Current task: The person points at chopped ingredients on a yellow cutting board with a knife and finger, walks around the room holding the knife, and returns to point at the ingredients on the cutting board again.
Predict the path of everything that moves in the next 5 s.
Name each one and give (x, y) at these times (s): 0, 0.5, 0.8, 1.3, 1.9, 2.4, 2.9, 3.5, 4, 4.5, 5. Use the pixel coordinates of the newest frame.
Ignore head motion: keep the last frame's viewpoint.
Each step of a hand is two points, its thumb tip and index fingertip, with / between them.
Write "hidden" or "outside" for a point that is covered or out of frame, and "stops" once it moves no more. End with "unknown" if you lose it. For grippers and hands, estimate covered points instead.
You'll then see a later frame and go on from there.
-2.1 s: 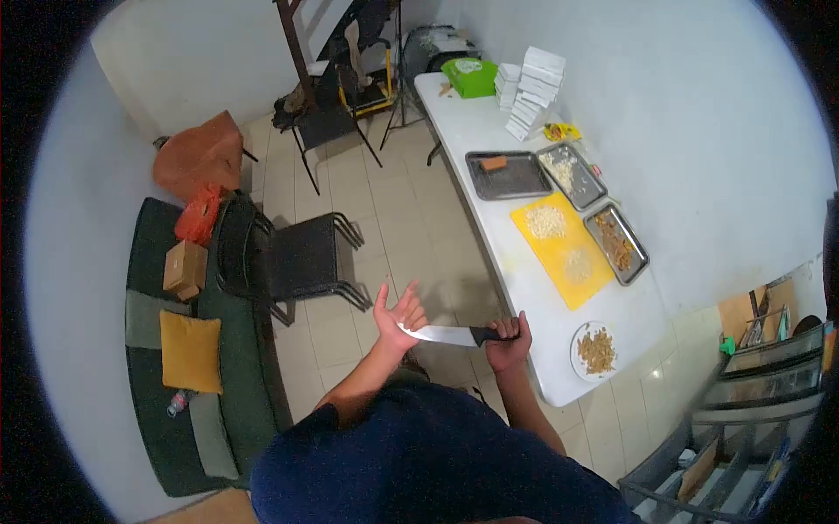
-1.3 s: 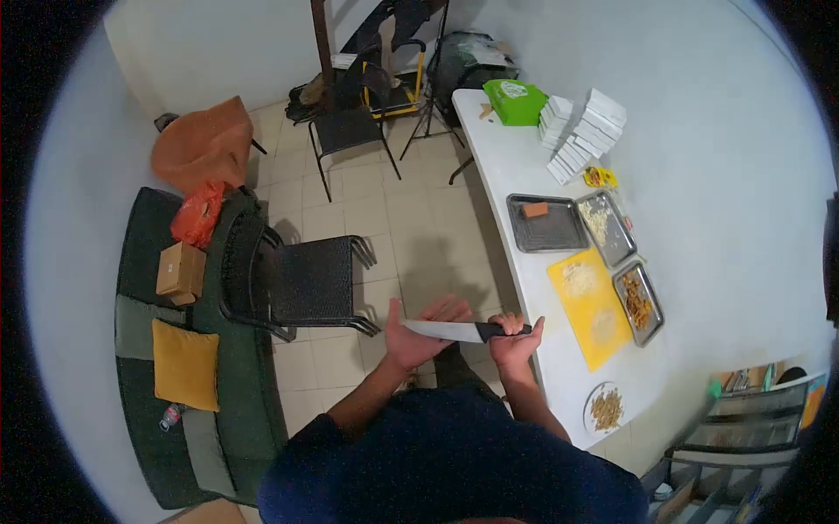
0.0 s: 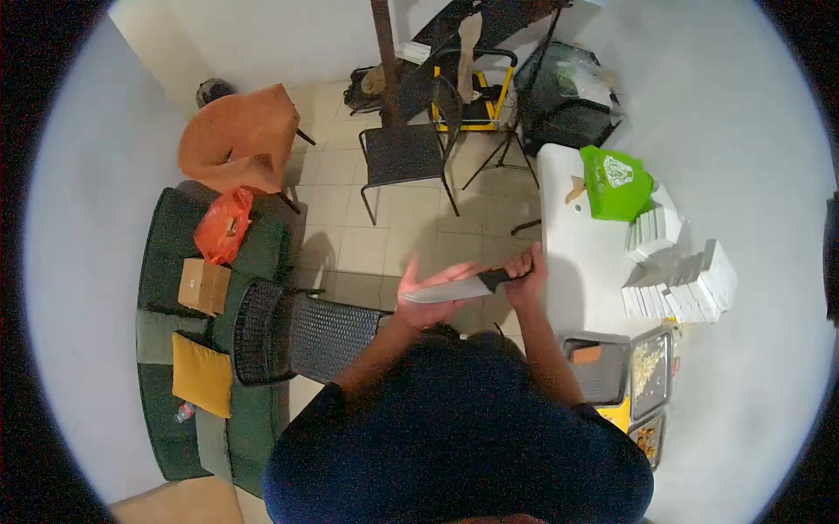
black-handled kitchen knife: (467, 287) (433, 213) (403, 143) (329, 149) (239, 149) (254, 115) (270, 71) (285, 40) (310, 30) (330, 10) (331, 13)
left hand: (416, 250)/(476, 263) (382, 199)/(435, 197) (353, 132)/(397, 124) (282, 158)/(318, 136) (208, 157)/(236, 135) (228, 112)/(251, 103) (247, 65)/(269, 60) (274, 33)/(292, 30) (305, 22)/(317, 25) (324, 3)/(338, 5) (340, 2)/(338, 9)
right hand: (541, 242)/(531, 267) (477, 158)/(476, 179) (435, 96)/(438, 113) (349, 106)/(352, 117) (263, 105)/(259, 118) (285, 85)/(279, 95) (303, 50)/(297, 58) (319, 25)/(311, 33) (342, 19)/(333, 25) outside/(352, 4) (353, 14)/(346, 16)

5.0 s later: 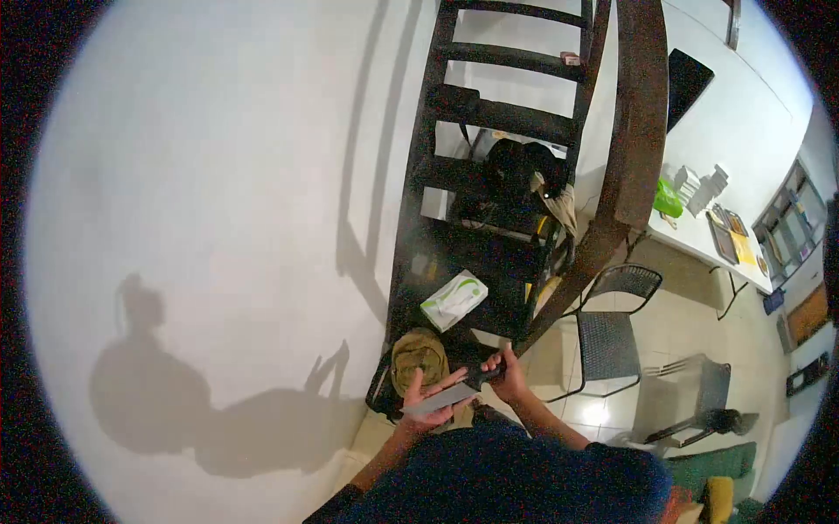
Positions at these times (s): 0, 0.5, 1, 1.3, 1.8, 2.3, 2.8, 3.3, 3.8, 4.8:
black-handled kitchen knife: (456, 392) (429, 439) (437, 475) (450, 517) outside outside outside outside outside (546, 506)
left hand: (414, 368)/(466, 374) (398, 404)/(443, 425) (421, 439)/(455, 462) (446, 480)/(473, 503) (479, 509)/outside (481, 485)/(461, 489) (496, 522)/(478, 521) (503, 517)/(492, 520) (518, 509)/(509, 518) (560, 459)/(562, 475)
right hand: (511, 342)/(500, 360) (500, 412)/(482, 423) (513, 468)/(492, 473) outside/(498, 523) outside outside outside outside outside outside

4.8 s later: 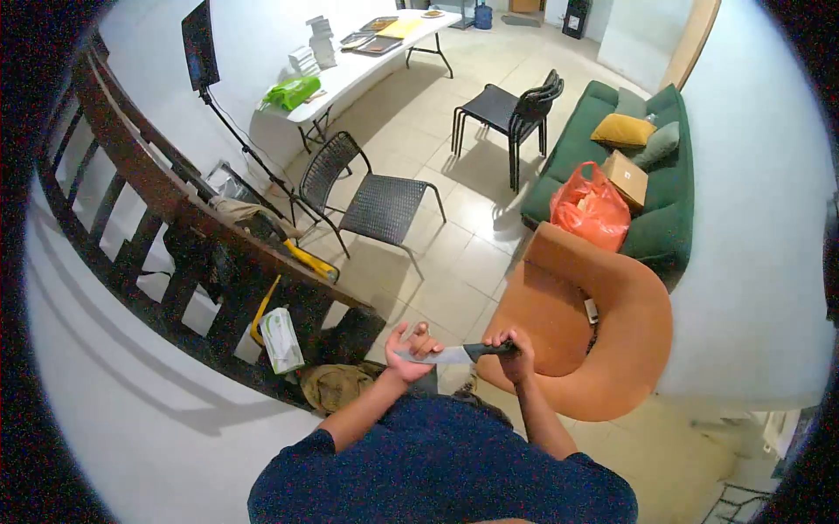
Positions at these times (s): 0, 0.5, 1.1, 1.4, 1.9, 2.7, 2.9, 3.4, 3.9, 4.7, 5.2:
black-handled kitchen knife: (455, 354) (404, 285) (383, 261) (371, 252) (389, 242) (485, 162) (485, 163) (490, 124) (469, 93) (471, 55) (447, 61)
left hand: (403, 323)/(420, 327) (360, 250)/(377, 254) (347, 229)/(360, 227) (333, 228)/(345, 224) (346, 221)/(361, 218) (448, 134)/(468, 132) (453, 131)/(472, 132) (456, 104)/(472, 101) (433, 83)/(447, 77) (440, 50)/(452, 45) (412, 60)/(424, 53)
right hand: (512, 330)/(504, 338) (456, 267)/(454, 276) (434, 244)/(430, 250) (418, 225)/(416, 234) (433, 217)/(432, 226) (526, 156)/(526, 161) (526, 164)/(525, 170) (526, 118)/(525, 123) (496, 83)/(497, 87) (490, 50)/(491, 54) (463, 60)/(462, 60)

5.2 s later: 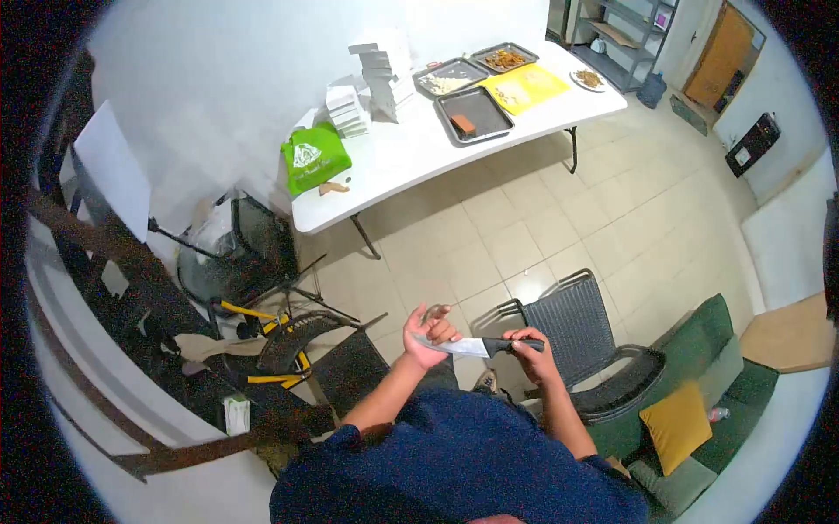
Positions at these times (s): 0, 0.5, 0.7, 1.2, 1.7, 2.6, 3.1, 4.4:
black-handled kitchen knife: (476, 347) (408, 241) (406, 229) (458, 184) (539, 145) (590, 112) (608, 122) (700, 163)
left hand: (422, 305)/(446, 311) (363, 206)/(380, 204) (367, 191)/(382, 192) (422, 149)/(438, 149) (512, 108)/(528, 111) (584, 85)/(594, 88) (600, 97)/(610, 102) (694, 139)/(703, 146)
right hand: (513, 347)/(515, 340) (446, 242)/(446, 238) (443, 235)/(443, 232) (491, 191)/(488, 190) (567, 160)/(564, 159) (608, 132)/(607, 133) (625, 142)/(623, 142) (710, 183)/(710, 183)

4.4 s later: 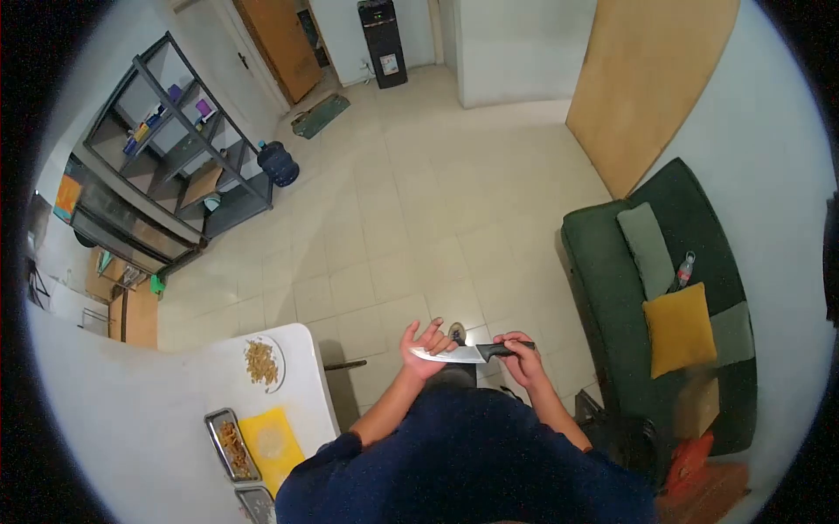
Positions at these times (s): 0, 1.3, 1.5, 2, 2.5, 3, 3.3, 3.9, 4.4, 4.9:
black-handled kitchen knife: (472, 354) (452, 202) (463, 178) (451, 159) (370, 127) (372, 137) (379, 118) (424, 75) (427, 75) (417, 71)
left hand: (417, 321)/(440, 322) (401, 188)/(418, 182) (414, 161)/(431, 157) (408, 149)/(422, 143) (335, 121)/(348, 112) (341, 136)/(351, 125) (350, 116)/(361, 107) (398, 68)/(410, 63) (409, 66)/(420, 63) (417, 58)/(423, 58)
right hand: (509, 343)/(506, 338) (481, 191)/(476, 189) (491, 167)/(486, 168) (478, 150)/(475, 150) (395, 120)/(393, 120) (394, 128)/(392, 129) (403, 110)/(399, 113) (446, 70)/(442, 72) (445, 77)/(447, 76) (432, 77)/(434, 78)

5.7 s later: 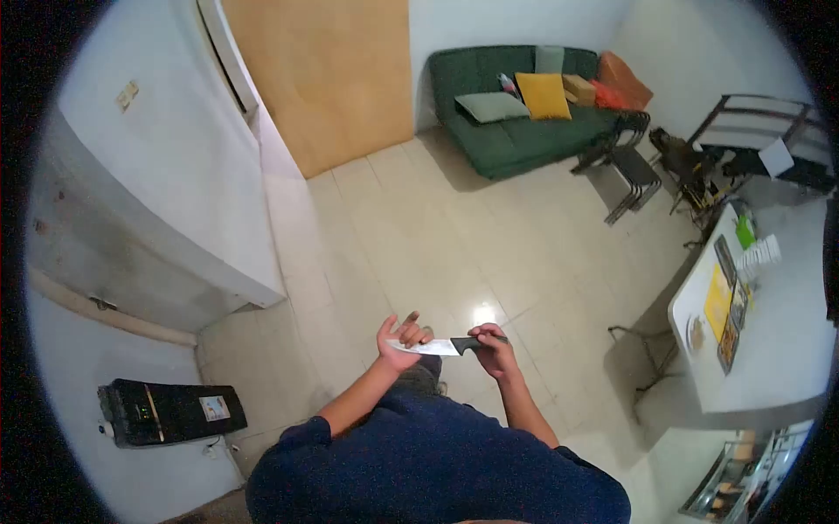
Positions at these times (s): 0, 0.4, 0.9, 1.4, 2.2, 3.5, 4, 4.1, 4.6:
black-handled kitchen knife: (447, 346) (453, 398) (449, 409) (452, 423) (414, 391) (407, 376) (417, 353) (419, 350) (429, 338)
left hand: (394, 317)/(416, 318) (420, 348)/(448, 359) (425, 353)/(448, 368) (410, 369)/(436, 380) (382, 335)/(399, 346) (369, 330)/(386, 337) (372, 314)/(391, 317) (374, 313)/(393, 314) (386, 291)/(406, 295)
right hand: (482, 338)/(483, 328) (493, 402)/(507, 397) (490, 419)/(498, 423) (489, 426)/(493, 427) (454, 400)/(456, 398) (450, 375)/(455, 373) (462, 344)/(468, 342) (464, 342)/(469, 340) (469, 337)/(482, 329)

